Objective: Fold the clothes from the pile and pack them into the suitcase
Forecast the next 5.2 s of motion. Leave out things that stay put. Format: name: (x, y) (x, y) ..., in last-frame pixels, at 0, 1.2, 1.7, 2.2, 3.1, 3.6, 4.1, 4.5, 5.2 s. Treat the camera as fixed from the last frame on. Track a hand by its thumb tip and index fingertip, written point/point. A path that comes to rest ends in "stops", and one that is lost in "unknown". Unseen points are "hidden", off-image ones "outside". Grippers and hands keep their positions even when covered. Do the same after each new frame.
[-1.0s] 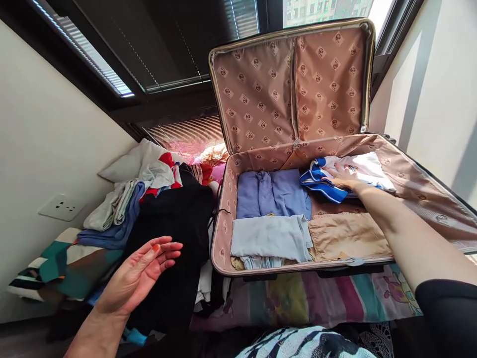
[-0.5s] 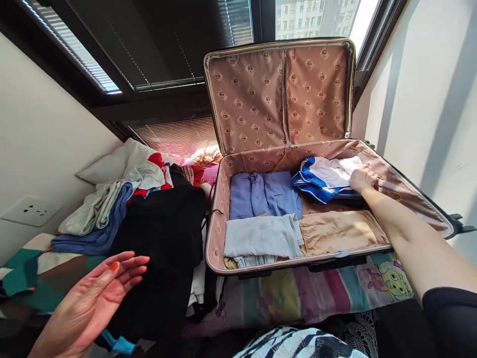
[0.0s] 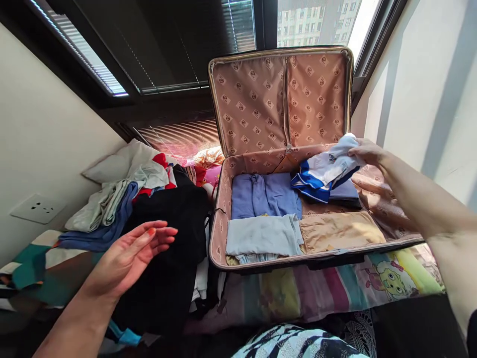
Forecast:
white shirt with blue trim: (326, 171) (282, 191) (283, 189) (281, 184) (280, 193) (260, 223) stops
black garment with teal trim: (164, 268) (164, 268) (164, 268) (164, 268) (164, 268) (164, 268) (164, 268) (114, 308) (51, 337)
right hand: (349, 154)/(345, 146) (295, 209)/(290, 208) (292, 176)/(285, 165) (297, 196)/(284, 190) (284, 200)/(285, 191) (267, 216)/(264, 205) (252, 255)/(250, 236) (251, 254)/(251, 235) (144, 230)/(133, 224)

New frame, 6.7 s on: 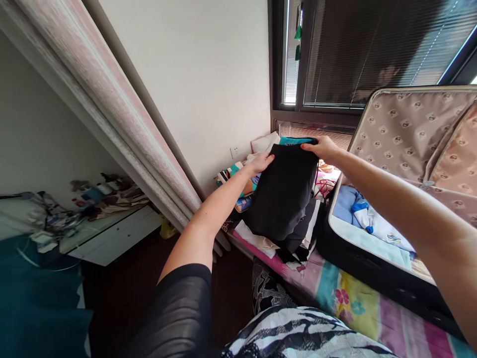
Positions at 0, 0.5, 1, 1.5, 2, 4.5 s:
black garment with teal trim: (283, 189) (283, 188) (284, 182) (295, 138) (285, 222) (348, 202)
left hand: (280, 157)/(278, 159) (278, 157)/(276, 151) (283, 145)/(274, 145) (275, 120)/(273, 117) (269, 248)/(277, 239) (252, 208)/(247, 208)
right hand: (298, 147)/(301, 145) (301, 156)/(294, 135) (311, 160)/(310, 157) (319, 122)/(312, 100) (307, 239)/(305, 238) (356, 207)/(358, 196)

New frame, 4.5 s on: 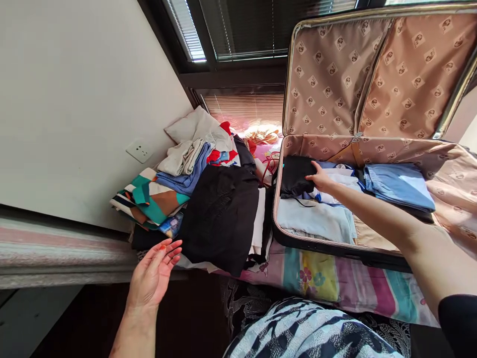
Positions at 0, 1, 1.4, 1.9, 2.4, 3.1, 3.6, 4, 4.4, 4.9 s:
black pants: (221, 217) (217, 225) (209, 236) (211, 226) (207, 236) (225, 238) (205, 235) (203, 232) (205, 259) (348, 177)
left hand: (171, 245)/(171, 241) (220, 218)/(210, 203) (199, 200)/(200, 194) (189, 196)/(187, 192) (197, 214)/(193, 207) (237, 226)/(234, 207) (205, 211)/(208, 200) (196, 216)/(204, 209) (197, 233)/(203, 206) (309, 163)/(303, 127)

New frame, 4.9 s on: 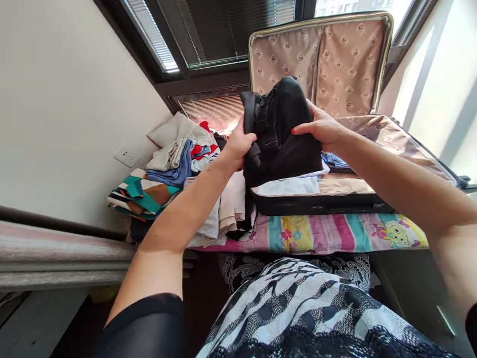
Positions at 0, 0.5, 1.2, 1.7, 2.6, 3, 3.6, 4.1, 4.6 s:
black pants: (282, 134) (341, 128) (385, 183) (363, 191) (342, 182) stops
light gray sweatpants: (207, 214) (207, 214) (207, 214) (207, 214) (207, 214) (207, 214) (194, 205) (188, 208) (170, 203)
left hand: (262, 134)/(256, 110) (330, 143)/(320, 127) (390, 188)/(390, 179) (333, 199)/(351, 200) (327, 191)/(338, 194) (200, 203)/(197, 197) (211, 210)/(201, 193) (189, 209)/(193, 198) (157, 202)/(163, 197)
right hand: (287, 130)/(286, 103) (355, 137)/(345, 121) (371, 158)/(366, 154) (361, 172)/(353, 168) unknown

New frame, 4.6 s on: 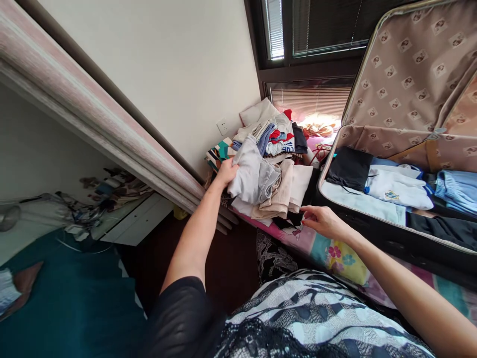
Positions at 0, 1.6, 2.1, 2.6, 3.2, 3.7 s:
light gray sweatpants: (252, 171) outside outside outside outside (453, 226)
right hand: (302, 220)/(296, 212) outside outside outside unknown

